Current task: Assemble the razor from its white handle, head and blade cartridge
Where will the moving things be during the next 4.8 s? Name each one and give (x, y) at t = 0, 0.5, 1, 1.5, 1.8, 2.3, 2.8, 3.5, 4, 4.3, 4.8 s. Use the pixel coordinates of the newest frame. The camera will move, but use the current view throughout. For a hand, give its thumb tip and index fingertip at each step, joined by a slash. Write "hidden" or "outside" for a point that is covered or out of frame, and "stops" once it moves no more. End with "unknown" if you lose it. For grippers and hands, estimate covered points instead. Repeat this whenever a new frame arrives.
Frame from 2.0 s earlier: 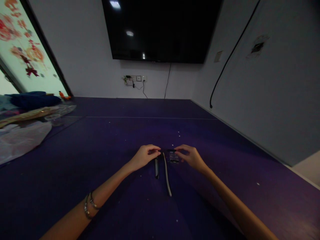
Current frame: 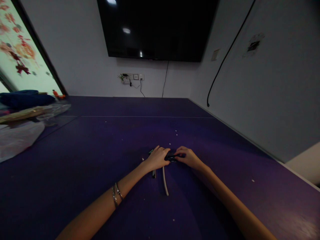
black and grey razor: (154, 173) (154, 173) (154, 173) (154, 173) (154, 173) (154, 173) (152, 165) (160, 154) (172, 152) (196, 150) (219, 156)
left hand: (169, 162)/(172, 151) (169, 162)/(172, 151) (169, 162)/(172, 151) (155, 138)/(156, 134) (154, 138)/(156, 135) (154, 142)/(154, 144) (158, 167)/(151, 171) (162, 160)/(158, 162) (173, 160)/(167, 160) (172, 167)/(167, 171) (167, 171)/(162, 175)
right hand: (176, 158)/(174, 156) (176, 158)/(173, 155) (175, 163)/(171, 153) (175, 163)/(172, 150) (175, 163)/(171, 150) (175, 163)/(171, 150) (179, 150)/(175, 147) (167, 152)/(167, 149) (169, 152)/(171, 148) (191, 146)/(189, 145) (216, 154)/(215, 155)

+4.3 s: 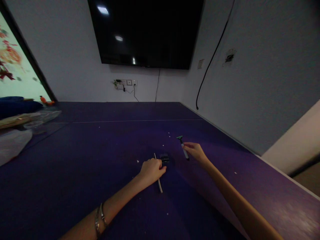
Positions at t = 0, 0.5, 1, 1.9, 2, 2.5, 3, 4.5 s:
black and grey razor: (184, 149) (206, 153) stops
long white razor handle: (158, 177) (158, 172) (158, 172) (188, 160) (195, 156) (219, 158) (217, 158) (215, 157)
clear blade cartridge pack: (165, 159) (165, 159) (165, 159) (165, 159) (165, 159) (165, 158) (165, 158) (182, 167)
left hand: (165, 167)/(160, 171) (160, 171)/(156, 175) (158, 171)/(155, 174) (178, 165)/(175, 164) (176, 166)/(173, 160) (161, 164)/(162, 150) (162, 163)/(162, 150) (178, 174)/(180, 155)
right hand: (182, 147)/(181, 146) (205, 152)/(204, 154) (205, 152)/(203, 153) (186, 153)/(185, 152) (192, 151)/(191, 151) (216, 154)/(215, 155) (215, 155)/(213, 154) (188, 177)/(181, 162)

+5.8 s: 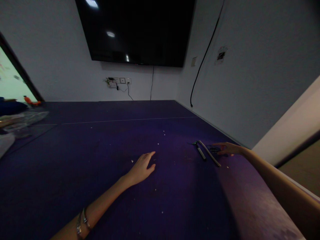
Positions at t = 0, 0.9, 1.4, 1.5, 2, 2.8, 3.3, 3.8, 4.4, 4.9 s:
black and grey razor: (201, 151) (201, 151) (201, 151) (201, 151) (201, 151) (201, 151) (201, 151) (198, 152) (181, 144) (159, 152)
left hand: (154, 165)/(156, 153) (132, 159)/(133, 151) (131, 159)/(132, 153) (131, 159)/(132, 153) (131, 159)/(132, 152) (131, 158)/(132, 152) (130, 158)/(131, 152) (131, 158)/(131, 152) (145, 151)/(147, 152) (164, 147)/(163, 154)
right hand: (219, 153)/(211, 145) (180, 150)/(176, 147) (169, 160)/(167, 152) (169, 159)/(167, 152) (169, 159)/(167, 152) (170, 158)/(167, 151) (201, 148)/(201, 147) (201, 154)/(202, 157) (187, 148)/(185, 148) (167, 155)/(165, 156)

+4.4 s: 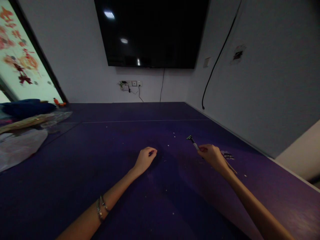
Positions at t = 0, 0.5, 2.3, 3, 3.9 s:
black and grey razor: (195, 145) (175, 152) (156, 164) (156, 161) (156, 160)
long white razor handle: (230, 167) (230, 167) hidden (221, 157) (164, 161)
left hand: (156, 151)/(158, 152) (175, 148)/(175, 155) (159, 164)/(155, 168) (157, 160)/(154, 163) (158, 160)/(155, 163)
right hand: (199, 151)/(197, 151) (179, 156)/(176, 157) unknown

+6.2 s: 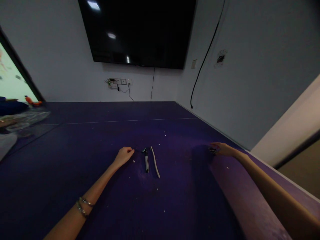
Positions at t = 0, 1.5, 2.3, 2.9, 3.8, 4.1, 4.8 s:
clear blade cartridge pack: (213, 150) (161, 156) stops
left hand: (135, 150)/(132, 156) (135, 152)/(134, 157) (124, 147)/(124, 147) (122, 149)/(121, 148) (149, 160)/(145, 163) (148, 160)/(144, 162) (145, 155)/(141, 159)
right hand: (216, 152)/(209, 146) (165, 160)/(158, 149) (172, 149)/(170, 144) (174, 150)/(172, 146) (156, 160)/(161, 167) (155, 167)/(157, 172) (156, 158)/(160, 164)

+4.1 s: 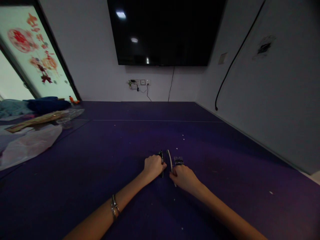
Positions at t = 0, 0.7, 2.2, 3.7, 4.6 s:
black and grey razor: (162, 163) (160, 162) (160, 163) (146, 151) (147, 152)
left hand: (164, 163)/(160, 164) (162, 157)/(157, 160) (148, 148)/(148, 151) (149, 145)/(150, 146) (148, 144)/(149, 149)
right hand: (171, 172)/(174, 178) (174, 163)/(177, 169) (196, 154)/(194, 149) stops

